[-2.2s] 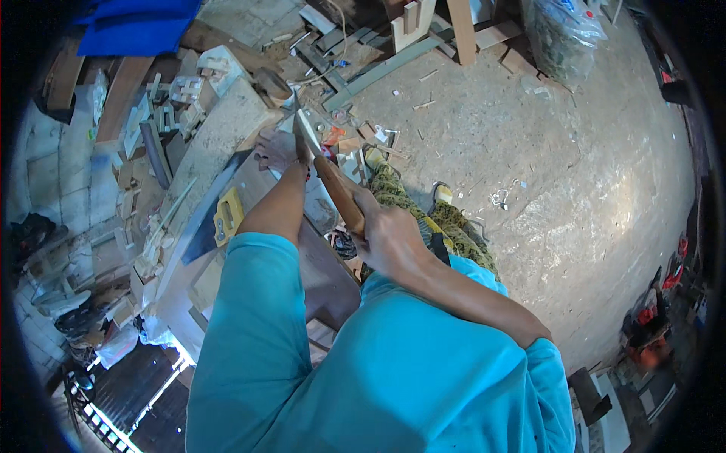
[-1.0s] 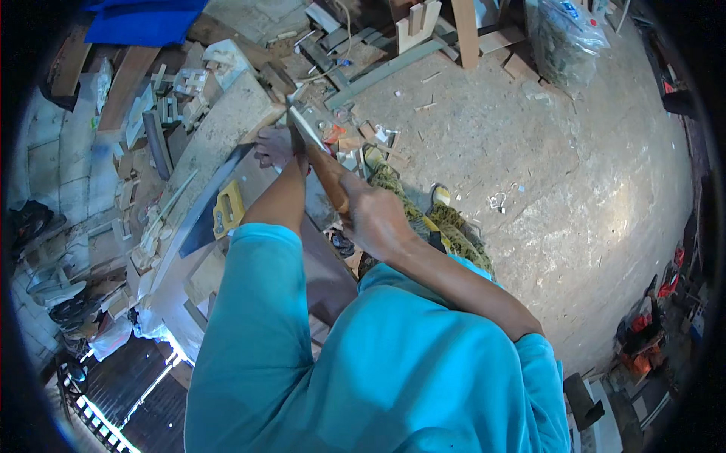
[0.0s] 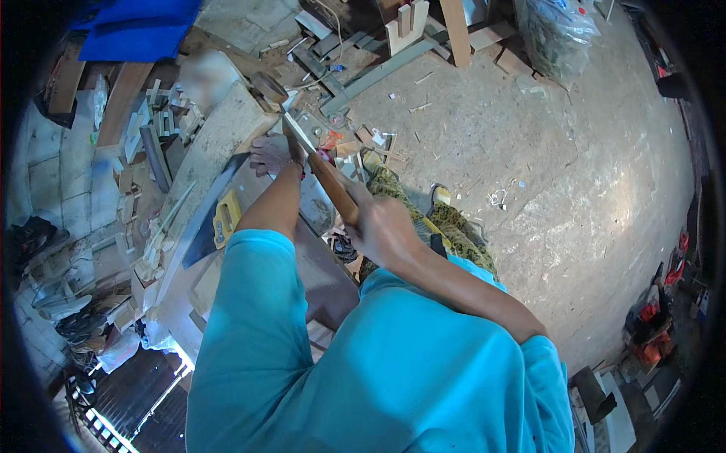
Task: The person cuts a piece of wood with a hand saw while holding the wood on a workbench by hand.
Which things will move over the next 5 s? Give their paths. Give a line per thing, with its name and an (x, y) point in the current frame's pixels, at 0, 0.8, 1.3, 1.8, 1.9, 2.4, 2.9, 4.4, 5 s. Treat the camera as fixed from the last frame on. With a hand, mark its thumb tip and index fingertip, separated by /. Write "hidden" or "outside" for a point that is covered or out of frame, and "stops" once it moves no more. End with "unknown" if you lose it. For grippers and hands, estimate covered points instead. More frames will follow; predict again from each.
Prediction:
hand saw with brown wooden handle: (315, 162) (309, 164) (310, 162) (320, 170) (336, 190) (324, 189) (326, 177) (319, 175) (322, 152)
left hand: (278, 140)/(268, 151) (270, 133)/(259, 144) (267, 133)/(258, 144) (265, 135)/(254, 145) (267, 134)/(257, 145) (263, 135)/(252, 146) (264, 133)/(254, 142) (264, 129)/(253, 140) (269, 132)/(264, 138)
right hand: (352, 222)/(356, 190) (338, 223)/(336, 183) (343, 229)/(343, 195) (353, 234)/(356, 201) (372, 258)/(377, 229) (364, 264)/(367, 231) (356, 241)/(357, 203) (348, 234)/(350, 206) (340, 203)/(345, 189)

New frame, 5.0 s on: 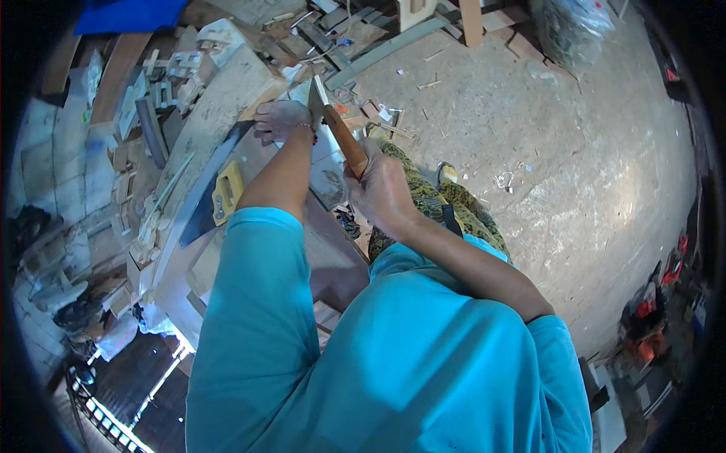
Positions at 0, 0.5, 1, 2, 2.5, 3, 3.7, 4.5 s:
hand saw with brown wooden handle: (334, 119) (304, 121) (335, 156) (312, 132) (311, 129) (302, 130) (336, 150) (322, 135)
white painted wooden board: (324, 159) (318, 167) (322, 161) (307, 177) (310, 179) (305, 180) (319, 163) (314, 170)
right hand: (352, 174)/(358, 159) (328, 174)/(333, 153) (380, 227)/(381, 196) (348, 190)/(346, 152) (345, 186)/(343, 149) (334, 187)/(330, 143) (370, 210)/(372, 179) (353, 196)/(358, 169)

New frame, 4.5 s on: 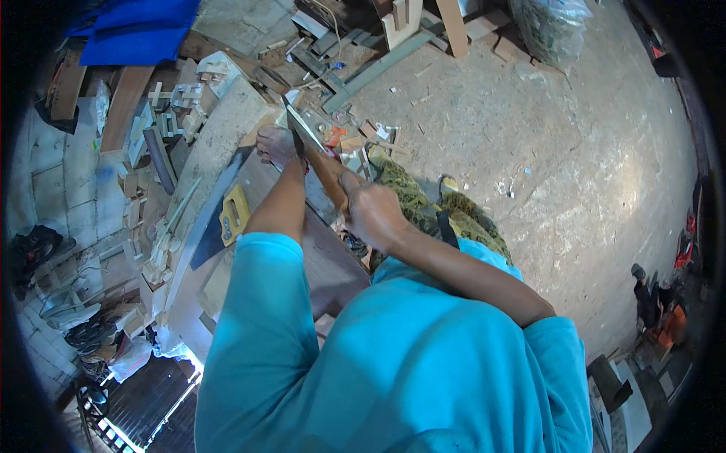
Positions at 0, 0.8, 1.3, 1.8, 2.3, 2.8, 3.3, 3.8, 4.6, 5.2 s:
hand saw with brown wooden handle: (314, 155) (318, 158) (310, 149) (308, 156) (312, 157) (322, 166) (339, 180) (338, 179) (343, 185) (320, 167)
right hand: (346, 209)/(349, 183) (351, 209)/(352, 179) (337, 197)/(338, 169) (340, 204)/(338, 175) (345, 210)/(343, 185) (357, 216)/(354, 190) (379, 243)/(379, 211) (376, 239)/(375, 210) (381, 246)/(384, 221) (357, 225)/(358, 190)

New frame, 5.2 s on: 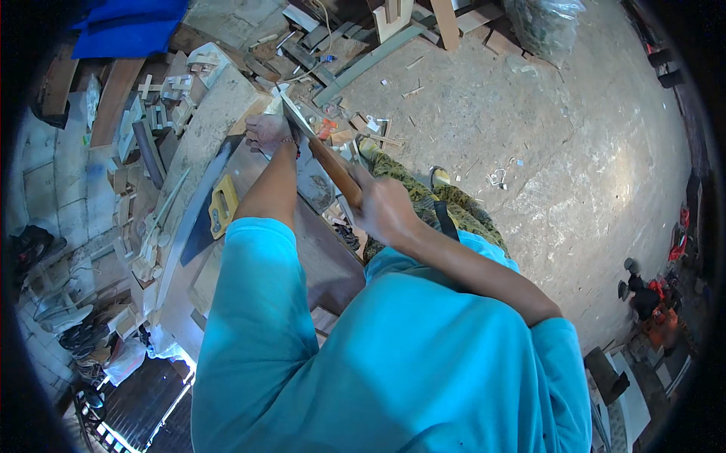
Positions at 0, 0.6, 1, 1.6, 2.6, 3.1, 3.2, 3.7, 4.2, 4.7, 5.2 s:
hand saw with brown wooden handle: (315, 147) (312, 135) (333, 158) (343, 169) (313, 137) (330, 157) (348, 173) (327, 156) (316, 138) (319, 149) (352, 168)
white painted wooden board: (309, 170) (309, 166) (309, 169) (309, 168) (307, 169) (308, 170) (310, 169) (308, 167) (310, 167) (309, 168) (312, 155)
right hand: (353, 207)/(354, 171) (351, 194)/(349, 166) (371, 224)/(373, 195) (377, 228)/(375, 193) (358, 202)/(361, 180) (372, 216)/(368, 182) (379, 235)/(379, 199) (363, 217)/(363, 186) (353, 194)/(351, 166) (356, 204)/(352, 173) (388, 222)/(393, 210)

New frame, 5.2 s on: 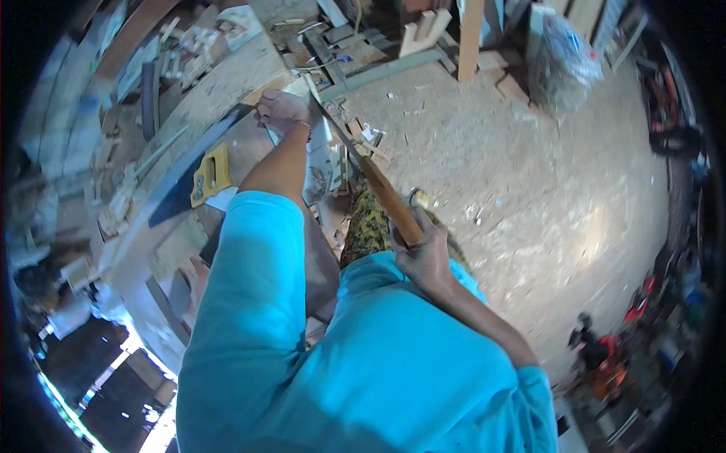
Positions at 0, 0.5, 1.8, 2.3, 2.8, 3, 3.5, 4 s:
hand saw with brown wooden handle: (369, 168) (356, 148) (346, 122) (350, 143) (352, 159) (357, 119) (348, 130) (343, 113)
white painted wooden board: (316, 145) (329, 121) (332, 115) (329, 114) (333, 112) (335, 108) (318, 136) (306, 135)
left hand: (279, 95)/(270, 95) (298, 91)/(287, 90) (299, 83)/(289, 82) (297, 88)/(287, 86) (295, 88)/(290, 88) (300, 86)/(289, 83) (283, 101)/(285, 99) (330, 133)/(286, 123)
right hand: (390, 228)/(397, 218) (376, 191)/(383, 180) (355, 161)/(361, 153) (360, 179)/(366, 175) (358, 188)/(362, 186) (368, 146)/(373, 148) (363, 159)/(365, 156) (366, 124)/(366, 122)

